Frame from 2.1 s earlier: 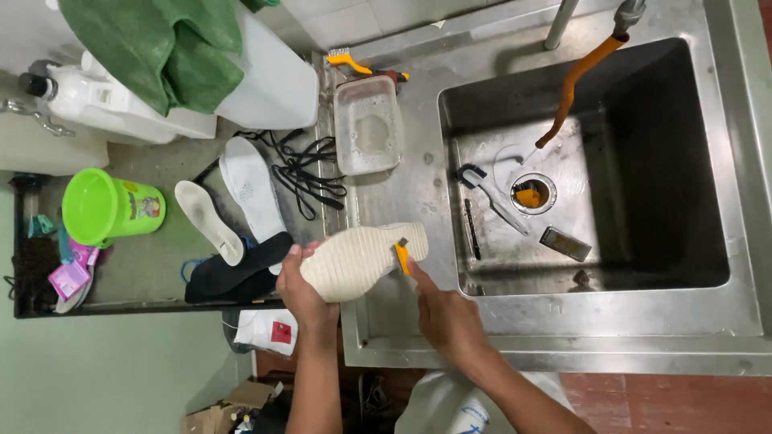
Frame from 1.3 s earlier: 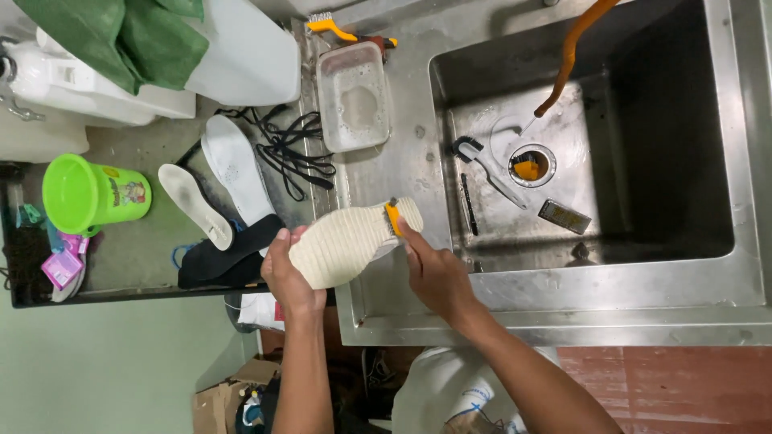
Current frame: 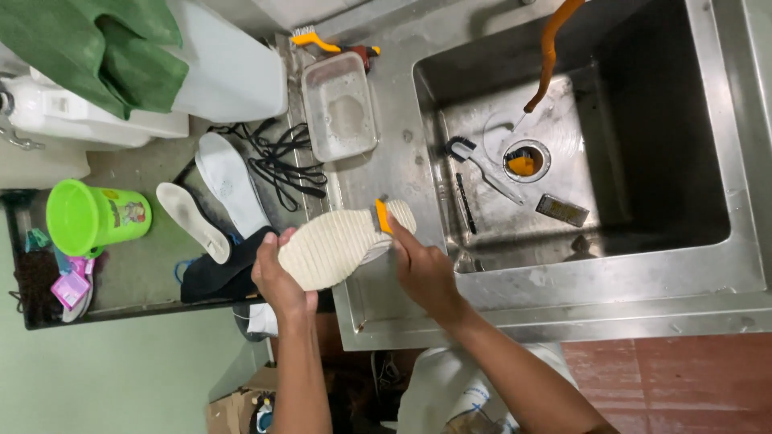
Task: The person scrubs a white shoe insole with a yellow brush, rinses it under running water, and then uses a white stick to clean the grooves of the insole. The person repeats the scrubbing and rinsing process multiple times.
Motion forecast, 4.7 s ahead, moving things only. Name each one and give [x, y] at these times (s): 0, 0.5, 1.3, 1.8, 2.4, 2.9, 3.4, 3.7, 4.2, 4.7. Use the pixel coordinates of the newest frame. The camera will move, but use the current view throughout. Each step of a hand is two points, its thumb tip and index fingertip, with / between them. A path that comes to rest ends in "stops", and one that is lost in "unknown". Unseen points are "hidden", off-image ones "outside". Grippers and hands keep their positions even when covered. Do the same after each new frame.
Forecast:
yellow brush with black grip: [386, 224] [396, 234] [408, 247] [432, 224] [406, 226] [393, 241] [380, 200] [380, 183] [376, 188] [365, 211]
left hand: [271, 233]/[287, 241] [276, 234]/[291, 242] [275, 235]/[290, 245] [270, 245]/[289, 252] [274, 243]/[296, 249] [278, 253]/[297, 258] [276, 197]/[314, 213] [278, 199]/[310, 220] [280, 197]/[311, 218] [276, 203]/[305, 224]
right hand: [395, 245]/[385, 215] [407, 256]/[396, 227] [420, 261]/[408, 243] [428, 225]/[425, 226] [399, 221]/[398, 228] [380, 241]/[380, 245] [360, 227]/[370, 218] [360, 210]/[372, 201] [357, 214]/[366, 205] [346, 242]/[355, 231]

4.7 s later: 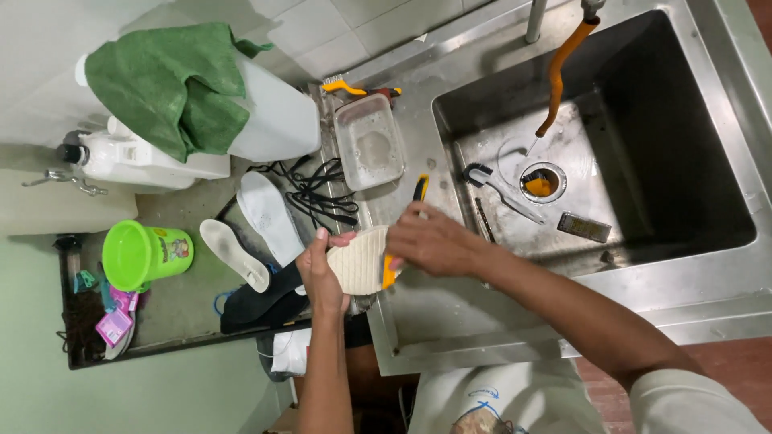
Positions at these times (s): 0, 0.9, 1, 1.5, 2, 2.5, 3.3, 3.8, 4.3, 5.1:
white shoe with cream ridged sole: [370, 258] [381, 260] [363, 255] [370, 256] [365, 256] [368, 255] [391, 261] [403, 268] [535, 206] [506, 234]
yellow brush with black grip: [402, 233] [398, 202] [392, 243] [404, 229] [398, 232] [395, 252] [441, 203] [523, 298] [536, 303] [536, 303]
orange faucet hose: [555, 74] [555, 74] [555, 74] [555, 74] [555, 74] [555, 74] [555, 74] [555, 74] [555, 74] [537, 123]
left hand: [322, 228]/[348, 247] [304, 230]/[353, 234] [305, 229]/[354, 237] [308, 230]/[356, 237] [305, 230]/[357, 234] [297, 231]/[352, 235] [320, 234]/[357, 247] [390, 269]/[370, 267] [516, 212]/[511, 212] [480, 243]/[480, 234]
right hand: [386, 261]/[393, 251] [383, 223]/[391, 213] [374, 276]/[379, 264] [387, 257]/[397, 246] [384, 259]/[391, 251] [380, 281]/[391, 272] [427, 214]/[432, 205] [517, 311]/[516, 304] [573, 134]/[604, 90] [574, 163]/[571, 158]

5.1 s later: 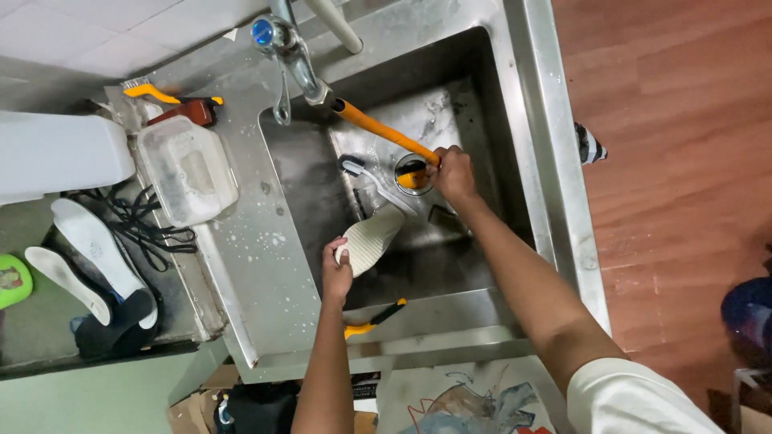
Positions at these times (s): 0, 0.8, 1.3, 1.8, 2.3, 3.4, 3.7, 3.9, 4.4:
white shoe with cream ridged sole: [370, 239] [371, 239] [372, 242] [369, 247] [366, 247] [231, 354] [158, 372] [133, 390] [143, 385]
orange faucet hose: [387, 133] [372, 138] [375, 142] [382, 147] [384, 152] [354, 127] stops
left hand: [343, 250]/[345, 240] [343, 250]/[351, 235] [381, 269]/[361, 237] [383, 272]/[362, 238] [379, 273]/[361, 240] [203, 431]/[99, 382] outside [125, 431]/outside outside
right hand: [434, 167]/[434, 160] [404, 190]/[413, 191] [394, 207]/[400, 207] [383, 213]/[390, 215] [379, 218]/[385, 225] [317, 342]/[302, 285] [260, 356]/[255, 311] [243, 368]/[236, 331] [248, 367]/[252, 332]

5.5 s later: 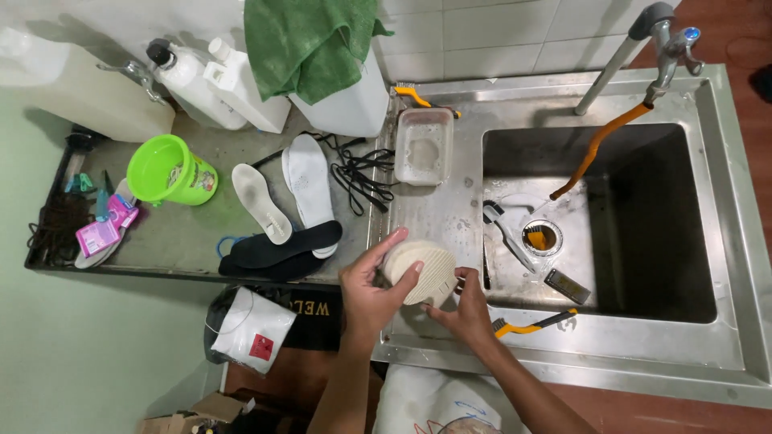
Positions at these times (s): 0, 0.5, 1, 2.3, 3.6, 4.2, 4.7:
white shoe with cream ridged sole: [422, 272] [415, 283] [406, 281] [400, 310] [380, 292] [383, 294] [389, 297]
yellow brush with black grip: [534, 325] [534, 325] [520, 322] [549, 219] [452, 287] [450, 309] [446, 285]
left hand: [421, 268]/[400, 233] [409, 276]/[398, 258] [386, 273]/[377, 264] [371, 318]/[353, 319] [347, 285]/[333, 280] [357, 293]/[339, 289] [358, 291]/[342, 291]
right hand: [425, 312]/[456, 275] [489, 326]/[485, 286] [524, 326]/[522, 312] [544, 239]/[538, 227] [463, 308]/[456, 284] [464, 349]/[457, 307] [456, 325]/[453, 289]

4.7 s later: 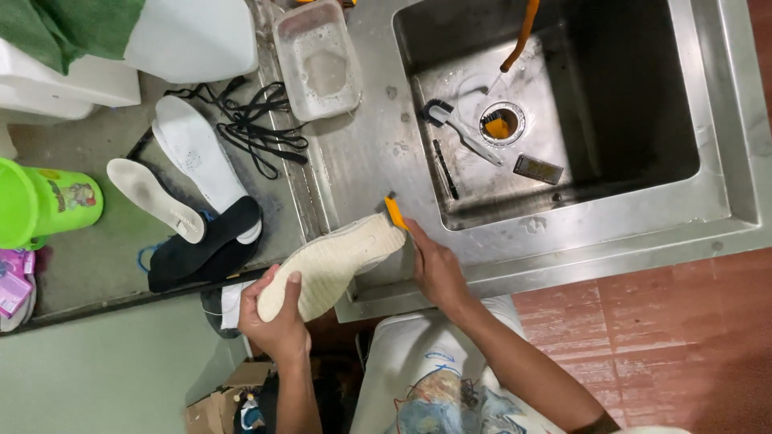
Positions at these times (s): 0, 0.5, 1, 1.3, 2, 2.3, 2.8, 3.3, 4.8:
yellow brush with black grip: [399, 222] [414, 244] [416, 249] [418, 250] [416, 244] [411, 226] [417, 242] [404, 221] [410, 253]
left hand: [292, 272]/[275, 278] [289, 266]/[268, 271] [290, 267]/[271, 271] [290, 266]/[270, 269] [286, 270]/[264, 272] [282, 261]/[261, 264] [282, 258]/[262, 258] [281, 259]/[261, 260] [297, 261]/[277, 264]
right hand: [424, 257]/[411, 221] [433, 272]/[420, 241] [431, 270]/[420, 240] [436, 276]/[424, 245] [431, 268]/[420, 241] [426, 247]/[414, 225] [429, 253]/[419, 232] [423, 247]/[412, 222] [425, 271]/[417, 243]

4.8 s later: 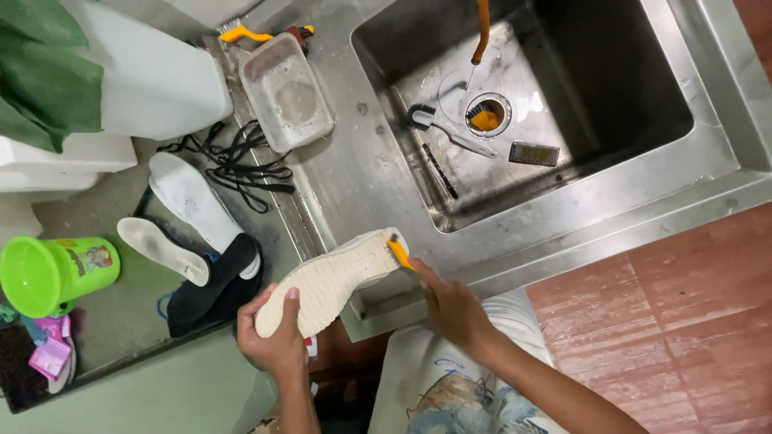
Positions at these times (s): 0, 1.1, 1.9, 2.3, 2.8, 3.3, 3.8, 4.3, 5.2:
yellow brush with black grip: [405, 262] [391, 225] [400, 231] [407, 244] [415, 263] [396, 231] [410, 262] [395, 233] [390, 239]
left hand: [291, 287]/[272, 293] [294, 285]/[274, 290] [294, 283]/[274, 292] [294, 283]/[274, 292] [294, 279]/[274, 287] [305, 279]/[279, 287] [302, 275]/[277, 283] [304, 275]/[278, 281] [297, 278]/[277, 287]
right hand: [423, 277]/[411, 250] [416, 257]/[400, 230] [426, 262]/[411, 232] [429, 275]/[418, 243] [432, 285]/[421, 257] [418, 262]/[401, 238] [429, 282]/[411, 253] [414, 255]/[399, 230] [415, 267]/[400, 239]

